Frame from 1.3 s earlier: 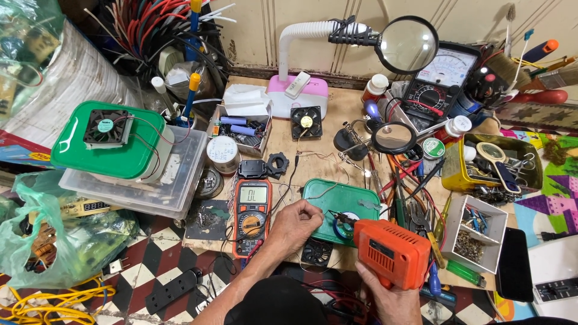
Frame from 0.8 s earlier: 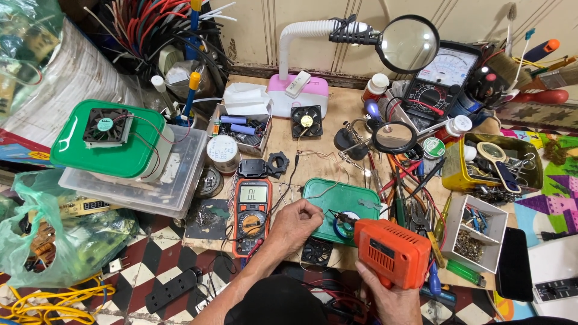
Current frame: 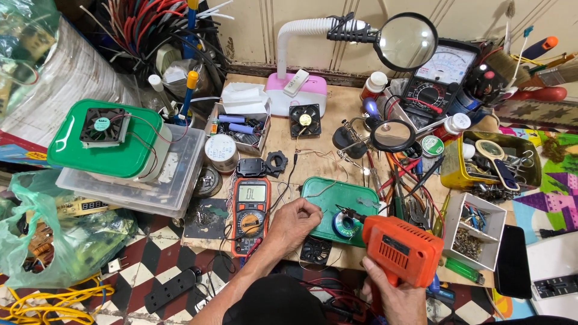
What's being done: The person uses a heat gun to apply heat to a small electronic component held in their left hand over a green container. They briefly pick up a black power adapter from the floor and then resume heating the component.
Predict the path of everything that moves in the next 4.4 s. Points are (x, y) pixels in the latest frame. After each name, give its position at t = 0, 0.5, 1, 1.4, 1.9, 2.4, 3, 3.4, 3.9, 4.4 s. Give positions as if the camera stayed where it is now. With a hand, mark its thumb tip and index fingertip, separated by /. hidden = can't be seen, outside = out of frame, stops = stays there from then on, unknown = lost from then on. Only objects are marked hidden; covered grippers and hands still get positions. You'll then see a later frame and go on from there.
orange soldering gun: (401, 250) (541, 293) (532, 277) (530, 277) (455, 265) (392, 250) (388, 250) stops
right hand: (367, 261)/(369, 260) (488, 283)/(478, 303) (489, 270)/(482, 285) (487, 269)/(481, 282) (412, 268)/(411, 286) (359, 262)/(361, 263) (355, 263)/(361, 251) stops

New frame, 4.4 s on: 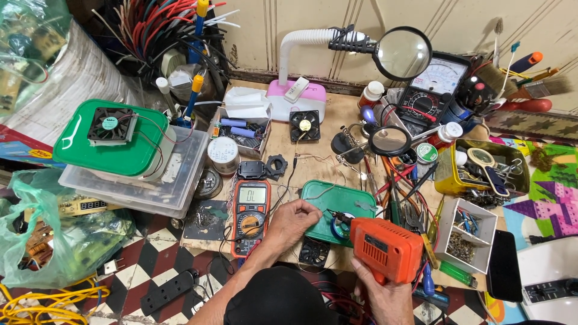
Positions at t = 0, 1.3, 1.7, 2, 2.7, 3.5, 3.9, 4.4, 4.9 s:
orange soldering gun: (386, 249) (388, 250) (402, 252) (444, 259) (547, 301) (393, 249) stops
right hand: (356, 262)/(360, 250) (356, 262)/(358, 258) (368, 261)/(370, 261) (410, 259)/(398, 270) (515, 289)/(490, 289) (364, 266)/(371, 260) (359, 266)/(372, 244) stops

